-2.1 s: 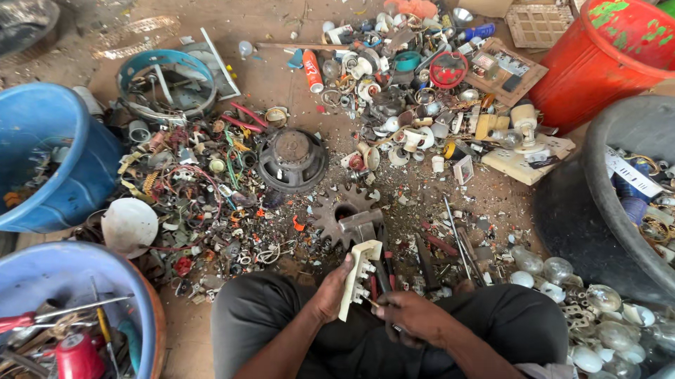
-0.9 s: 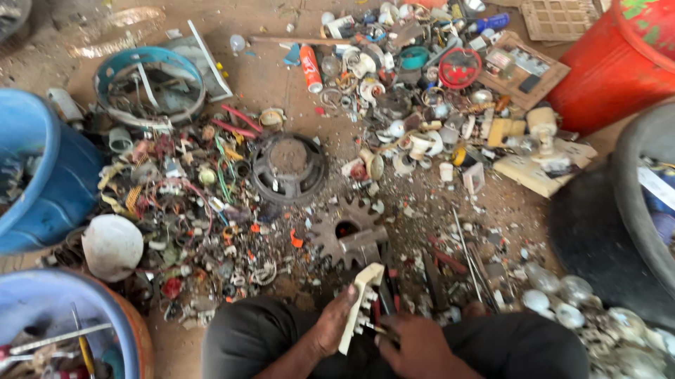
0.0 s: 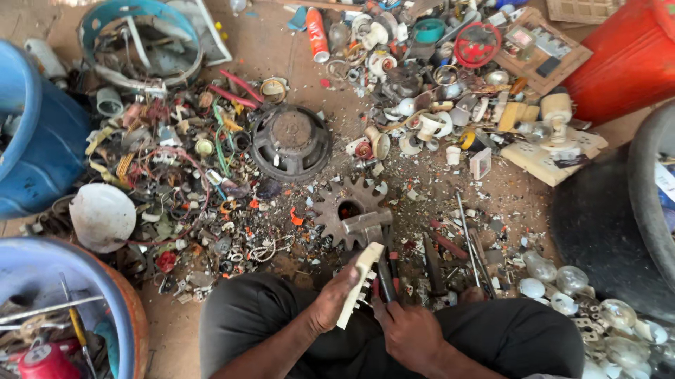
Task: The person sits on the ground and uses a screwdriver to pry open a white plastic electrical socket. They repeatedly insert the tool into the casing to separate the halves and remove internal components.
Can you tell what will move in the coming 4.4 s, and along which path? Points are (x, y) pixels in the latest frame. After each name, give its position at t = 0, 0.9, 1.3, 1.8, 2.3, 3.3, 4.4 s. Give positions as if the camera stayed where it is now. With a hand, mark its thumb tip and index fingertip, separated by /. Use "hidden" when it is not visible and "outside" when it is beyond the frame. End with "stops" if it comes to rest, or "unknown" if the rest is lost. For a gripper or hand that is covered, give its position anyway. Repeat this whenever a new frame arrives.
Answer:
small dark-handled screwdriver: (372, 307) (379, 306) (380, 311) (396, 336) (381, 323) (377, 319) (387, 324)
left hand: (356, 268)/(378, 251) (351, 257)/(367, 252) (347, 253)/(369, 263) (359, 278)/(377, 268) (358, 283)/(379, 267) (346, 265)/(367, 270) (352, 274)/(371, 265)
right hand: (386, 326)/(376, 303) (383, 316)/(382, 301) (383, 321)/(383, 309) (390, 328)/(383, 331) (379, 330)/(380, 320) (384, 333)/(381, 310) (380, 326)/(383, 327)

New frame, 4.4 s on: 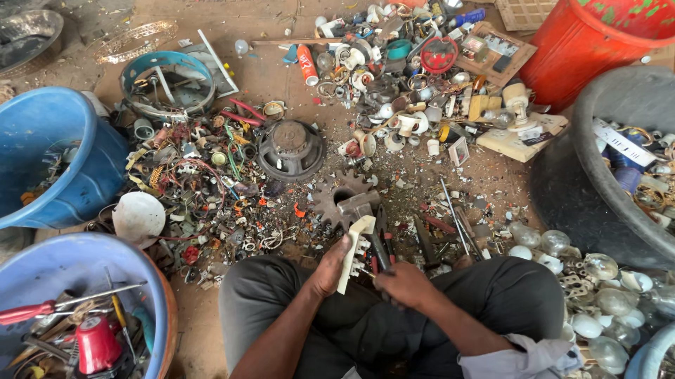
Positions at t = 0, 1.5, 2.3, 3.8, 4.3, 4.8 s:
small dark-handled screwdriver: (382, 282) (371, 275) (376, 275) (385, 284) (372, 278) (383, 286)
right hand: (375, 283)/(380, 287) (378, 278)/(376, 269) (383, 286)/(381, 275) (378, 280)/(378, 290) (379, 287)/(378, 272) (378, 280)/(379, 290)

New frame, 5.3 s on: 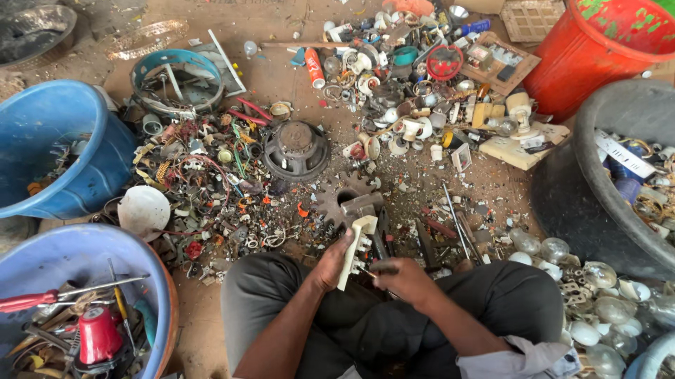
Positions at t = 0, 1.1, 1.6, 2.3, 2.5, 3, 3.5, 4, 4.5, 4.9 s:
small dark-handled screwdriver: (380, 278) (381, 278) (387, 293) (388, 295) (378, 292) (371, 282) (389, 299) (372, 286) (380, 288) (384, 294)
left hand: (347, 229)/(367, 237) (349, 229)/(368, 242) (353, 239)/(379, 240) (335, 240)/(363, 242) (338, 240)/(367, 245) (332, 233)/(361, 239) (341, 239)/(367, 248) (334, 236)/(363, 242) (339, 238)/(365, 242) (340, 241)/(366, 245)
right hand: (379, 280)/(371, 269) (378, 284)/(381, 279) (381, 289)/(376, 285) (380, 292)/(377, 295) (377, 299)/(372, 287) (376, 294)/(374, 280) (383, 291)/(378, 303) (385, 299)/(376, 279) (377, 292)/(377, 290) (376, 294)/(375, 295)

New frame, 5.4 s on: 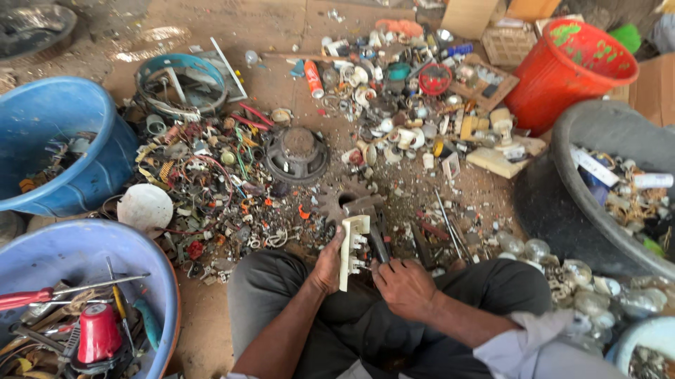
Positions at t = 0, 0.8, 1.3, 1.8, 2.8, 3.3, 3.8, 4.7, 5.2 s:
small dark-handled screwdriver: (373, 271) (375, 264) (374, 262) (377, 259) (403, 259) (403, 260) (393, 278) (391, 286) (385, 284)
small white square socket insert: hidden hidden hidden (364, 264) (387, 256) (390, 253) (375, 264) (362, 250) (365, 251)
left hand: (341, 226)/(365, 232) (341, 225)/(365, 232) (341, 224)/(360, 229) (350, 235)/(364, 239) (346, 232)/(356, 233) (339, 244)/(325, 236) (361, 251)/(384, 248) (353, 239)/(371, 236) (355, 240)/(371, 239)
right hand: (386, 287)/(377, 262) (388, 283)/(380, 266) (385, 274)/(383, 267) (358, 272)/(362, 255) (404, 252)/(388, 243) (406, 247)/(387, 244) (373, 279)/(376, 255) (390, 296)/(388, 271) (381, 294)/(382, 273)

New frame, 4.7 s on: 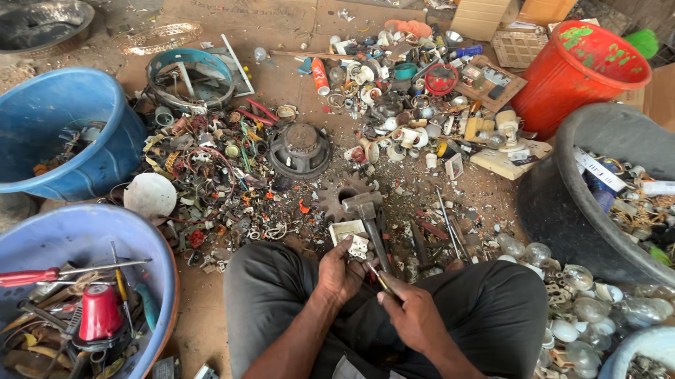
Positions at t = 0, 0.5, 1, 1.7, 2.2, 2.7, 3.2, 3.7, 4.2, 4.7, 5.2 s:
cream plastic socket plate: (346, 235) (346, 235) (346, 235) (346, 235) (346, 235) (346, 235) (346, 235) (346, 235) (357, 250) (376, 254) (364, 267)
small dark-handled screwdriver: (384, 284) (378, 282) (380, 281) (390, 271) (421, 268) (411, 292) (402, 315) (401, 304) (400, 293) (399, 282) (390, 285)
small white square socket insert: (358, 247) (360, 249) (368, 252) (358, 247) (403, 262) hidden hidden hidden hidden hidden hidden
left hand: (349, 236)/(367, 234) (351, 238)/(368, 237) (358, 242)/(372, 239) (349, 242)/(362, 242) (331, 236)/(361, 244) (326, 236)/(368, 243) (374, 271)/(407, 279) (317, 227)/(320, 228) (349, 231)/(353, 230) (354, 242)/(357, 233) (337, 241)/(364, 224)
right hand: (382, 294)/(382, 269) (373, 292)/(376, 271) (376, 289)/(379, 271) (373, 277)/(381, 253) (412, 271)/(407, 261) outside (405, 287)/(395, 284) (510, 339)/(501, 328) outside/(643, 369) (379, 286)/(399, 254) (375, 297)/(383, 272)

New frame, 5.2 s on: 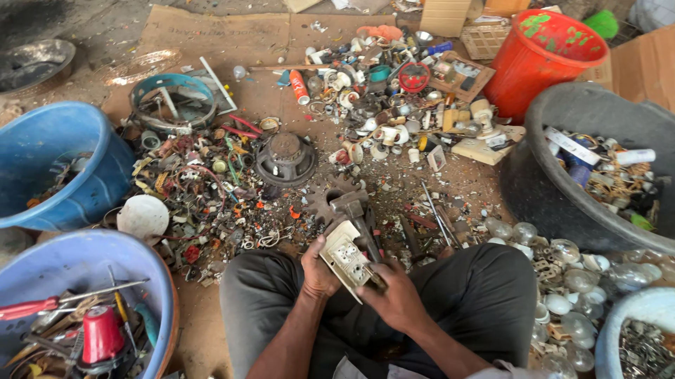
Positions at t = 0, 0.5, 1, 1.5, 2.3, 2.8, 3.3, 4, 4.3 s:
cream plastic socket plate: (347, 259) (347, 257) (360, 254) (365, 259) (363, 265) (356, 269) (358, 264) (359, 277) (360, 274)
small dark-handled screwdriver: (377, 277) (372, 275) (378, 277) (374, 281) (378, 284) (368, 275) (382, 298) (376, 289) (382, 292)
left hand: (322, 238)/(347, 220) (325, 237)/(351, 223) (341, 247)/(359, 223) (353, 260)/(369, 231) (355, 264)/(373, 238) (349, 259)/(365, 241) (348, 267)/(366, 240) (353, 270)/(372, 247) (353, 270)/(370, 245)
right hand: (363, 289)/(369, 265) (368, 280)/(369, 266) (375, 279)/(375, 269) (372, 284)/(366, 273) (376, 289)/(368, 289) (380, 298)/(373, 273) (377, 291)/(376, 298) (391, 308)/(383, 286) (385, 297)/(379, 291)

